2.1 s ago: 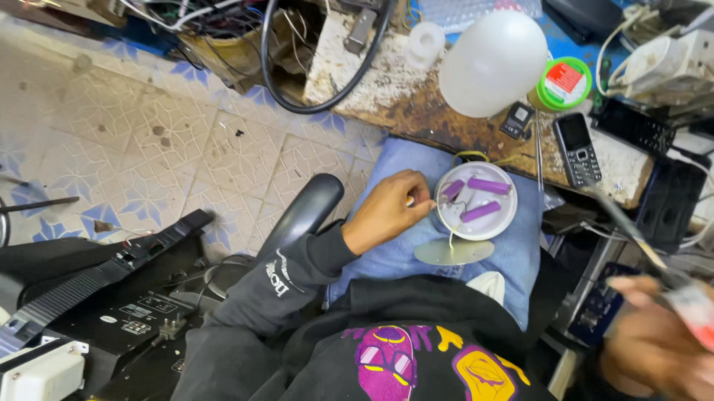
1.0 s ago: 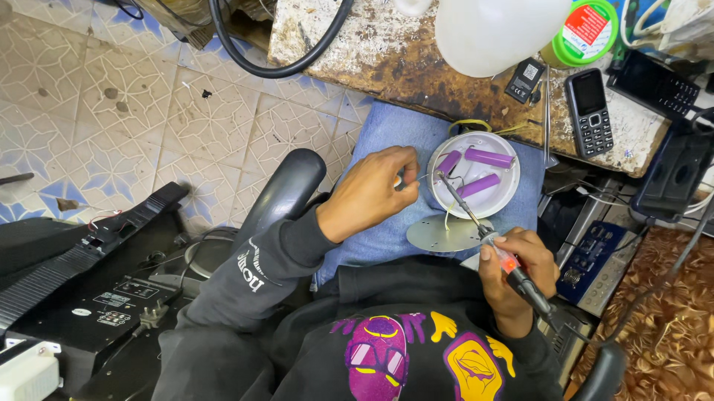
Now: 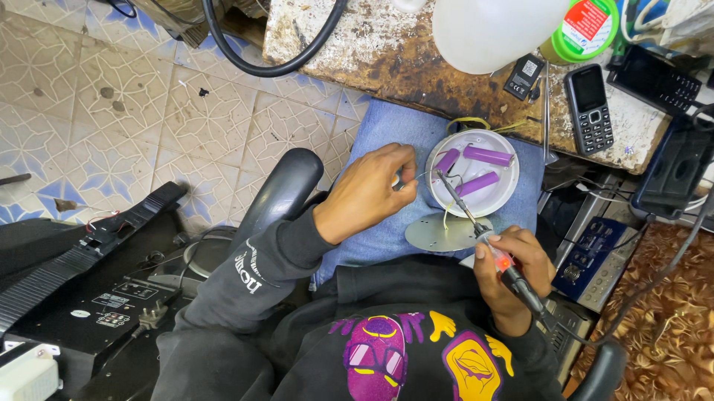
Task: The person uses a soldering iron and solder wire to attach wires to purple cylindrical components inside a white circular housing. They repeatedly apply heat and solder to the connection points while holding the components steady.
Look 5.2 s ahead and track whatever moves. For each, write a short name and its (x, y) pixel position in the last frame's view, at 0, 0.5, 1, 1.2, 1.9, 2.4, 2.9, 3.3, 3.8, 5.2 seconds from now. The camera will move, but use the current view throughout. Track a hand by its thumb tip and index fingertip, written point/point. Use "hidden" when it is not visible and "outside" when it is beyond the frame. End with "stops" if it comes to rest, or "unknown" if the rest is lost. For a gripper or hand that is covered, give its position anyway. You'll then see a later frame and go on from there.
soldering iron: (495, 251) (496, 250) (495, 250) (492, 249) (490, 251) (489, 252) (490, 252) (490, 252) (611, 254) (564, 238)
solder wire spool with orange label: (396, 179) (397, 179) (398, 180) (398, 180) (400, 180) (399, 181) (400, 181) (400, 181) (408, 167) (468, 143)
left hand: (419, 182)/(405, 181) (419, 183)/(405, 181) (418, 181)/(406, 181) (420, 182)/(406, 180) (421, 182)/(407, 182) (421, 182)/(407, 180) (422, 182)/(408, 181) (423, 181)/(409, 180) (446, 172)/(435, 172) (499, 152)/(510, 145)
right hand: (479, 243)/(491, 240) (479, 243)/(492, 239) (478, 241)/(491, 240) (475, 242)/(487, 240) (471, 244)/(483, 241) (470, 244)/(482, 241) (472, 244)/(483, 242) (471, 245)/(482, 242) (614, 250)/(616, 249) (546, 224)/(554, 218)

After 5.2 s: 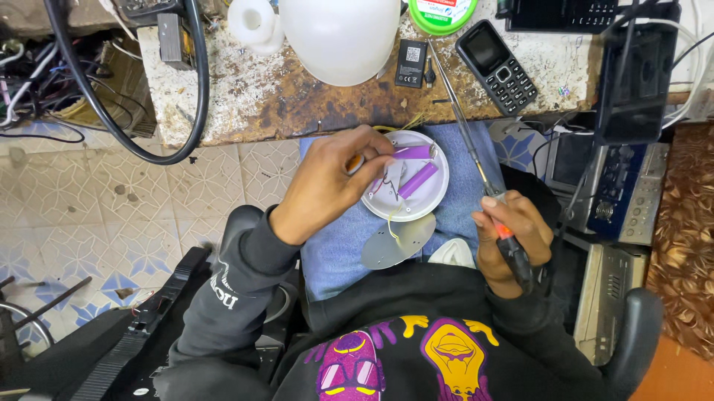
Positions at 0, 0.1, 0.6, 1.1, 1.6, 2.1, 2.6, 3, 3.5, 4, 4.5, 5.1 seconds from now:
soldering iron: (499, 218) (508, 214) (546, 223) (536, 214) (527, 213) (526, 212) (534, 219) (522, 218) (518, 220) (507, 223) (510, 222) (436, 200)
solder wire spool with orange label: (355, 164) (366, 171) hidden hidden hidden hidden hidden hidden hidden hidden (343, 195) (327, 221)
white circular lamp housing: (405, 176) (405, 176) (405, 176) (405, 176) (405, 176) (405, 176) (405, 176) (405, 176) (405, 176) (405, 176) (405, 176) (375, 176)
round LED plate: (398, 241) (398, 241) (398, 241) (398, 241) (398, 241) (398, 241) (398, 241) (398, 241) (398, 241) (398, 241) (398, 241) (378, 242)
purple cylindrical battery: (375, 168) (375, 168) (375, 168) (375, 168) (375, 168) (375, 168) (375, 168) (375, 168) (375, 168) (375, 168) (375, 168) (351, 176)
purple cylindrical battery: (412, 153) (412, 153) (412, 153) (412, 153) (412, 153) (412, 153) (412, 153) (412, 153) (412, 153) (412, 153) (412, 153) (377, 151)
purple cylindrical battery: (417, 180) (417, 180) (417, 180) (417, 180) (417, 180) (417, 180) (417, 180) (417, 180) (417, 180) (417, 180) (417, 180) (395, 178)
left hand: (389, 161)/(397, 151) (398, 169)/(404, 159) (427, 162)/(410, 165) (424, 159)/(407, 168) (421, 161)/(413, 162) (423, 161)/(415, 162) (426, 161)/(418, 162) (427, 163)/(421, 160) (426, 162)/(420, 159) (418, 163)/(410, 160) (372, 183)/(369, 179) (341, 198)/(343, 192)
right hand: (476, 210)/(484, 199) (485, 209)/(501, 200) (543, 218)/(559, 218) (535, 208)/(546, 210) (527, 201)/(539, 203) (525, 204)/(538, 204) (534, 208)/(542, 214) (522, 208)/(530, 212) (517, 210)/(526, 211) (506, 215)/(518, 218) (500, 220)/(517, 211) (420, 202)/(413, 186)

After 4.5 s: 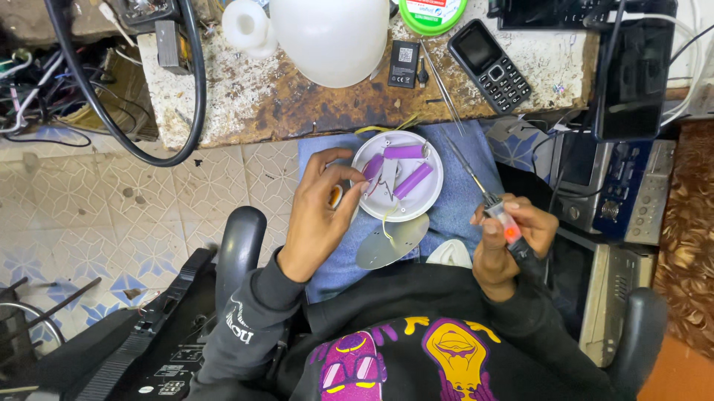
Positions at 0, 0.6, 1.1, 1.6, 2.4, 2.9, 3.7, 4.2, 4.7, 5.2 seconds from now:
soldering iron: (504, 222) (429, 200) (399, 207) (374, 207) (418, 247) (493, 217) (393, 231) (410, 217) (411, 218) (398, 215)
solder wire spool with orange label: (336, 196) (322, 222) (278, 242) (280, 232) (284, 207) hidden hidden hidden hidden hidden
white circular lamp housing: (397, 176) (369, 178) (330, 184) (321, 177) (342, 178) (348, 193) (359, 186) stops
round LED plate: (393, 242) (374, 242) (346, 248) (341, 222) (378, 242) (428, 221) (413, 193) (429, 183) (427, 183) (425, 178)
purple cylindrical battery: (373, 168) (339, 180) (294, 190) (289, 189) (308, 179) (314, 200) (331, 194) (336, 196) (342, 199) (347, 201)
purple cylindrical battery: (403, 153) (363, 156) (314, 158) (305, 191) (323, 190) (333, 205) (351, 189) (360, 198) (353, 191) (344, 184)
purple cylindrical battery: (413, 180) (387, 180) (354, 177) (345, 175) (359, 179) (372, 190) (383, 182) stops
left hand: (364, 184)/(361, 180) (336, 198)/(338, 193) (290, 208)/(289, 202) (293, 204)/(293, 199) (306, 190)/(298, 191) (296, 190)/(305, 182) (314, 184)/(317, 184) (337, 191)/(340, 181) (356, 191)/(362, 192) (327, 197)/(338, 182)
right hand: (494, 219)/(512, 211) (412, 202)/(405, 186) (370, 215)/(371, 204) (352, 212)/(346, 203) (400, 252)/(395, 251) (457, 227)/(485, 208) (366, 244)/(372, 236) (385, 224)/(384, 217) (386, 225)/(386, 217) (371, 232)/(374, 215)

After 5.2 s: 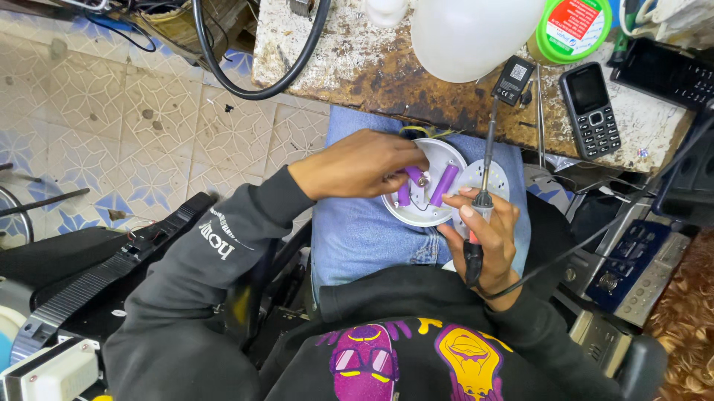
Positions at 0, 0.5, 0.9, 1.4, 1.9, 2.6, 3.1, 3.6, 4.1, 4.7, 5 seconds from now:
soldering iron: (479, 218) (427, 177) (429, 165) (403, 151) (412, 160) (460, 262) (412, 269) (411, 261) stops
solder wire spool with orange label: hidden hidden hidden (347, 197) (357, 205) (340, 209) stops
purple cylindrical battery: (415, 174) (391, 164) (399, 159) (401, 176) (398, 167) stops
left hand: (403, 180)/(418, 169) (396, 178)/(412, 170) (388, 163)/(396, 149) (359, 175)/(359, 168) (353, 188)/(352, 191) (344, 192)/(349, 193) (351, 193)/(353, 197) stops
right hand: (440, 226)/(459, 211) (413, 188)/(393, 168) (405, 181)/(398, 155) (387, 172)/(371, 147) (392, 176)/(377, 154) (448, 273)/(460, 264) (411, 280)/(408, 276) (407, 271)/(408, 265) (403, 270)/(403, 265) stops

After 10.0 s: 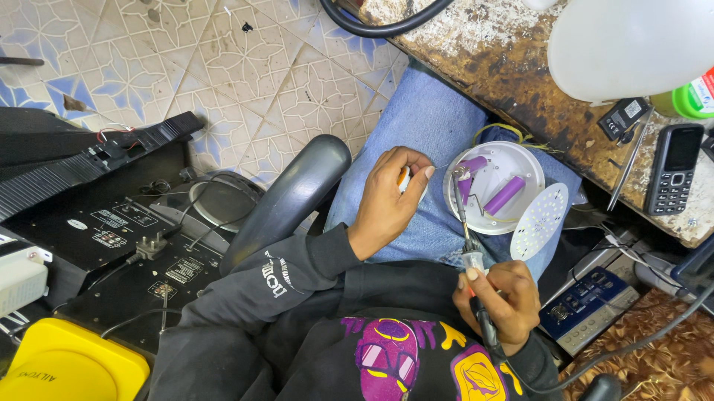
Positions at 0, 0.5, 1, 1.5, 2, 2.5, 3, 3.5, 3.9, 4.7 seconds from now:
soldering iron: (473, 266) (542, 298) (574, 305) (579, 304) (581, 300) (580, 279) (574, 207) (563, 207) (569, 216) (566, 219)
solder wire spool with orange label: (408, 180) (411, 177) (458, 127) (522, 59) (508, 71) stops
purple cylindrical battery: (473, 165) (473, 165) (473, 165) (473, 165) (473, 165) (482, 164) (496, 195) (495, 199) (499, 197) (502, 194)
left hand: (428, 170)/(428, 173) (433, 163)/(433, 167) (531, 74)/(521, 68) (577, 132)/(569, 70) (492, 197)/(477, 166) (483, 173)/(482, 165) (501, 201)/(518, 186) (492, 175)/(516, 163) (488, 192)/(490, 168) (487, 201)/(494, 158)
right hand: (463, 274)/(473, 273) (530, 305)/(548, 314) (544, 321)/(554, 318) (548, 309)/(558, 312) (544, 304)/(559, 304) (532, 271)/(530, 269) (521, 208)/(537, 196) (513, 205)/(527, 196) (519, 210)/(532, 207) (517, 212)/(527, 209)

